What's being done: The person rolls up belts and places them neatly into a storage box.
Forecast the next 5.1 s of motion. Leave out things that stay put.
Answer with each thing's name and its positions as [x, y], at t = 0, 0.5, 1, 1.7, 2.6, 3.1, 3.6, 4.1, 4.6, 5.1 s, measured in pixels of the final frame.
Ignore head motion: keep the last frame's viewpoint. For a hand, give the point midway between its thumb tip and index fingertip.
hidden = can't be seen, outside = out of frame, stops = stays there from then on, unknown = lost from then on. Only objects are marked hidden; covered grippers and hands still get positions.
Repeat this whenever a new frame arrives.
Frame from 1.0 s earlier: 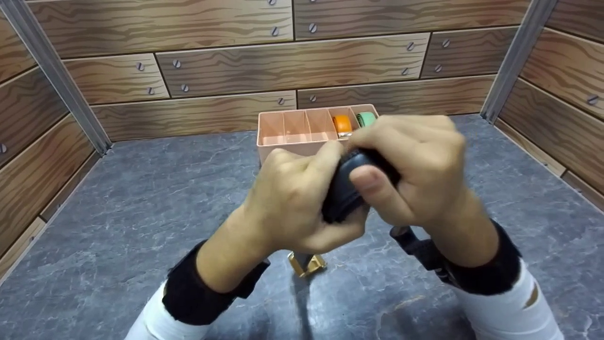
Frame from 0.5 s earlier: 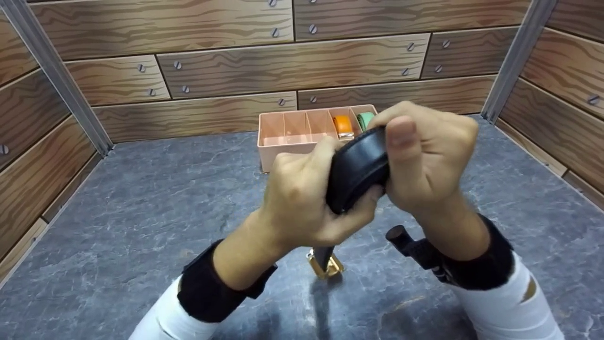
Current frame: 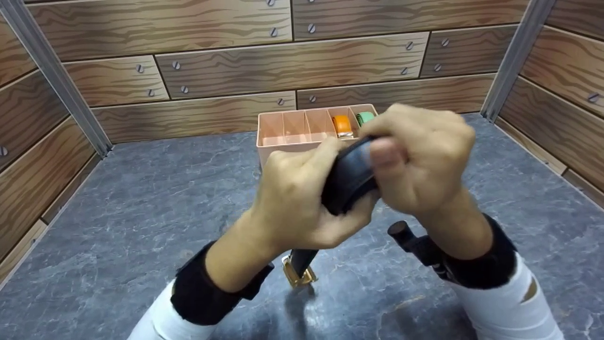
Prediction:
black leather belt with gold buckle: [352, 176] [351, 179] [351, 169] [350, 167] [354, 164] [363, 164] [348, 183] [345, 171] [353, 173] [378, 161]
left hand: [369, 181] [361, 186] [364, 181] [366, 179] [363, 178] [372, 177] [358, 188] [356, 180] [372, 178] [385, 195]
right hand: [378, 150] [361, 156] [373, 139] [379, 143] [381, 136] [396, 133] [361, 162] [369, 145] [386, 142] [425, 108]

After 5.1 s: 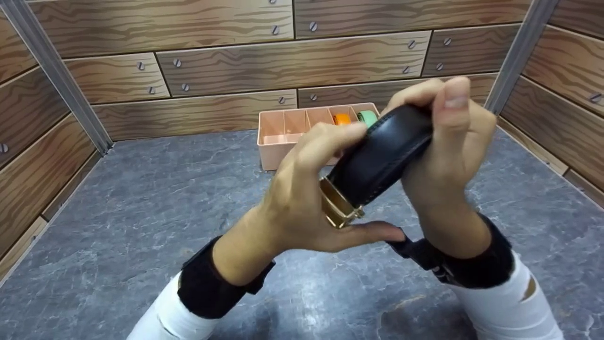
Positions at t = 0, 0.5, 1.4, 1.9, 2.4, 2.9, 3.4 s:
black leather belt with gold buckle: [379, 161] [359, 166] [393, 150] [364, 132] [348, 119] [316, 91] hidden
left hand: [387, 194] [364, 171] [378, 170] [366, 147] [347, 135] [314, 128] unknown
right hand: [427, 107] [394, 135] [413, 86] [374, 111] [351, 96] [319, 82] unknown

